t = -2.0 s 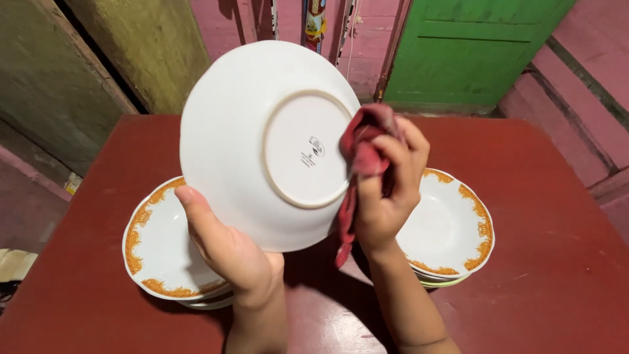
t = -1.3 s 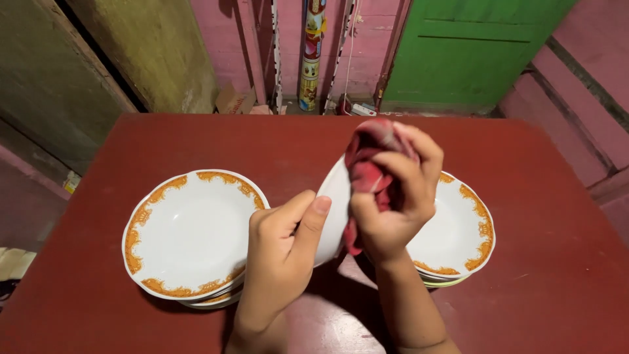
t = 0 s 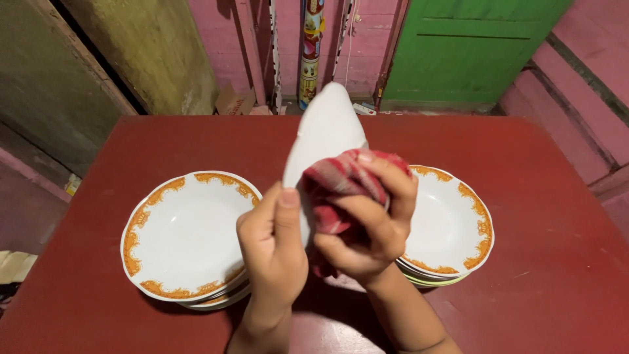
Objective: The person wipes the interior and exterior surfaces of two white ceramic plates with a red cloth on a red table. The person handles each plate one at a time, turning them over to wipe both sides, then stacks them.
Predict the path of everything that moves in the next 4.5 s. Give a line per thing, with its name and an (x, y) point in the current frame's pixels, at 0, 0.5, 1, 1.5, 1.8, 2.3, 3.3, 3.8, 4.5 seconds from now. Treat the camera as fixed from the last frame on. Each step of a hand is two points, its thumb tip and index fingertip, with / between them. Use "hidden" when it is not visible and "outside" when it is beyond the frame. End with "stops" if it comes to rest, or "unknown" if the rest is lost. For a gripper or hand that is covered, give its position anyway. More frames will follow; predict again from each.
white plate with orange rim: (329, 172) (332, 184) (322, 194) (286, 155) (315, 154) (359, 142) (310, 134) (322, 162) (316, 147)
red cloth: (346, 189) (375, 169) (380, 143) (404, 177) (429, 211) (457, 208) (288, 227) (388, 146) (297, 211)
left hand: (283, 194)/(283, 233) (286, 188)/(273, 233) (272, 195)/(255, 238) (174, 170)/(208, 135) (203, 153)/(239, 152) (317, 195)/(260, 133) (269, 204)/(284, 184) (261, 219)/(281, 167) (244, 177)/(291, 159)
right hand: (325, 219)/(339, 197) (376, 180)/(381, 172) (387, 150)/(386, 127) (393, 149)/(392, 104) (435, 207)/(411, 163) (419, 210)/(466, 163) (290, 246)/(276, 203) (379, 145)/(415, 127) (303, 233)/(287, 195)

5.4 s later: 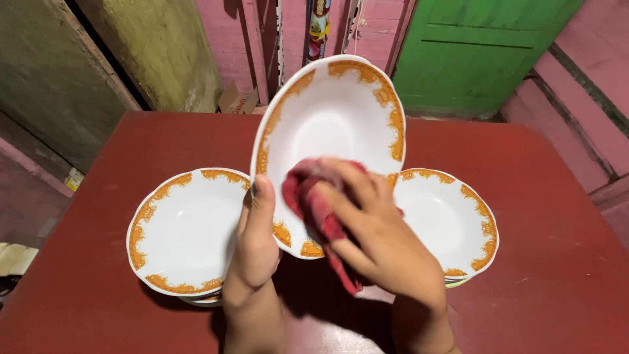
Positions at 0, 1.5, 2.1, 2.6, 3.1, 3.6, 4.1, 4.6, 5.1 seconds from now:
white plate with orange rim: (328, 155) (246, 191) (183, 213) (181, 226) (172, 241) (171, 244) (204, 226) stops
red cloth: (319, 202) (296, 241) (360, 199) (360, 198) (362, 200) (370, 193) (373, 194) (500, 171) (487, 169)
left hand: (260, 174)/(300, 145) (190, 206)/(180, 167) (128, 240)/(90, 200) (123, 252)/(87, 214) (112, 260)/(91, 242) (109, 310)/(87, 304) (177, 264)/(146, 250) (370, 203)/(372, 189) (394, 215)/(370, 190)
right hand: (325, 226)/(310, 195) (308, 255)/(283, 230) (377, 224)/(349, 191) (362, 223)/(349, 190) (356, 225)/(352, 190) (369, 216)/(359, 191) (373, 216)/(361, 188) (478, 187)/(495, 162) (471, 183)/(484, 158)

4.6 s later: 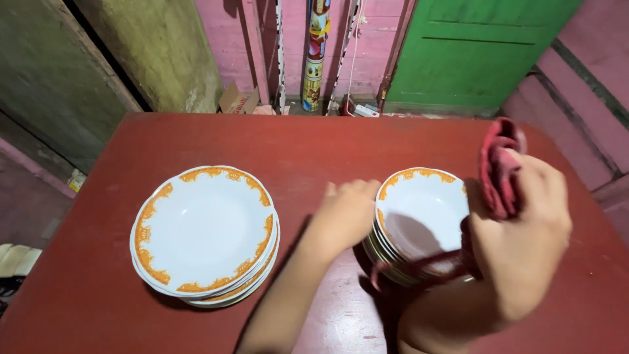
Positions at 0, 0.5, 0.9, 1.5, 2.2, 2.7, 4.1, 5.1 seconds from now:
white plate with orange rim: (432, 221) (433, 220) (414, 214) (362, 171) (322, 156) (316, 138) (289, 128) (289, 128)
red cloth: (499, 172) (487, 170) (460, 171) (341, 154) (368, 133) (277, 162) (312, 137) (327, 137)
left hand: (370, 204)/(372, 190) (395, 216)/(371, 191) (373, 197)/(366, 190) (299, 148)/(308, 132) (237, 162)/(250, 174) (265, 145)/(256, 136) (166, 169)/(203, 164) (187, 171)/(212, 149)
right hand: (478, 188)/(495, 163) (470, 184)/(483, 159) (441, 185)/(455, 157) (317, 190)/(341, 134) (350, 151)/(363, 125) (274, 215)/(271, 170) (314, 167)/(312, 152) (316, 178)/(322, 154)

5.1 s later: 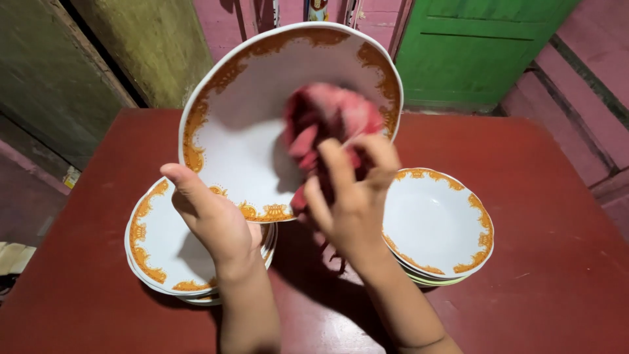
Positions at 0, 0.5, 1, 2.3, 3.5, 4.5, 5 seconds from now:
white plate with orange rim: (290, 123) (375, 168) (343, 151) (347, 163) (356, 163) (338, 162) (365, 172)
red cloth: (327, 133) (349, 157) (339, 132) (380, 145) (310, 175) (294, 211) (353, 156)
left hand: (185, 167)/(210, 145) (291, 147)/(315, 130) (250, 144)/(281, 127) (263, 154)/(288, 132) (275, 155)/(303, 137) (243, 154)/(273, 131) (276, 155)/(307, 137)
right hand: (316, 174)/(322, 150) (318, 178)/(347, 157) (324, 167)/(339, 141) (372, 184)/(373, 149) (315, 227)/(309, 177) (323, 251)/(299, 214) (341, 186)/(354, 158)

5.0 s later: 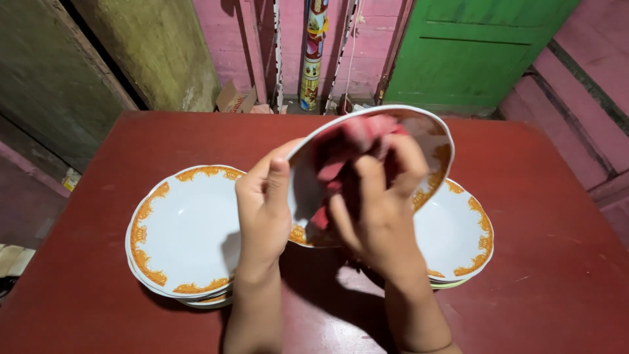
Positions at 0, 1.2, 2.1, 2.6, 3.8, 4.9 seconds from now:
white plate with orange rim: (366, 175) (333, 157) (346, 164) (370, 174) (355, 170) (361, 175)
red cloth: (354, 159) (286, 208) (312, 214) (354, 162) (344, 196) (334, 177)
left hand: (277, 158)/(308, 140) (221, 158)/(240, 198) (249, 154)/(278, 129) (280, 157)/(312, 139) (270, 158)/(297, 139) (275, 159)/(305, 141)
right hand: (341, 189)/(354, 161) (315, 250)/(295, 213) (339, 241)/(319, 216) (344, 189)/(355, 163) (372, 224)/(355, 191) (344, 205)/(345, 177)

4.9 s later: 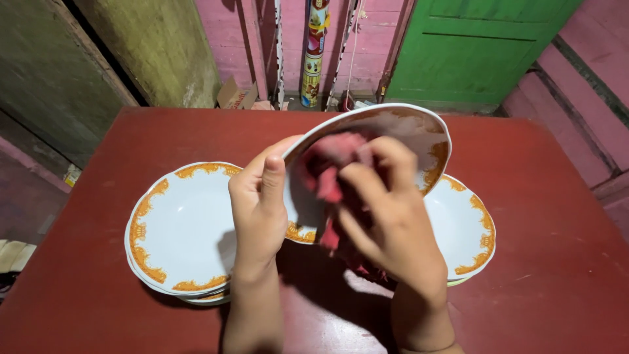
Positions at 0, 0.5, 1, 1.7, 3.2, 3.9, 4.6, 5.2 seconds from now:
white plate with orange rim: (362, 173) (357, 165) (341, 161) (341, 159) (365, 173) (362, 169) (352, 164) (349, 162)
red cloth: (334, 175) (386, 162) (307, 202) (293, 199) (318, 192) (324, 195) (327, 178) (304, 209)
left hand: (274, 157)/(305, 138) (270, 155)/(300, 133) (245, 152)/(272, 127) (242, 152)/(269, 129) (275, 156)/(309, 139) (272, 154)/(303, 136) (259, 153)/(288, 132) (261, 150)/(292, 134)
right hand: (344, 203)/(345, 175) (385, 183)/(394, 156) (335, 223)/(315, 198) (319, 224)/(302, 197) (337, 209)/(327, 189) (351, 207)/(335, 193) (348, 190)/(339, 176) (335, 229)/(318, 211)

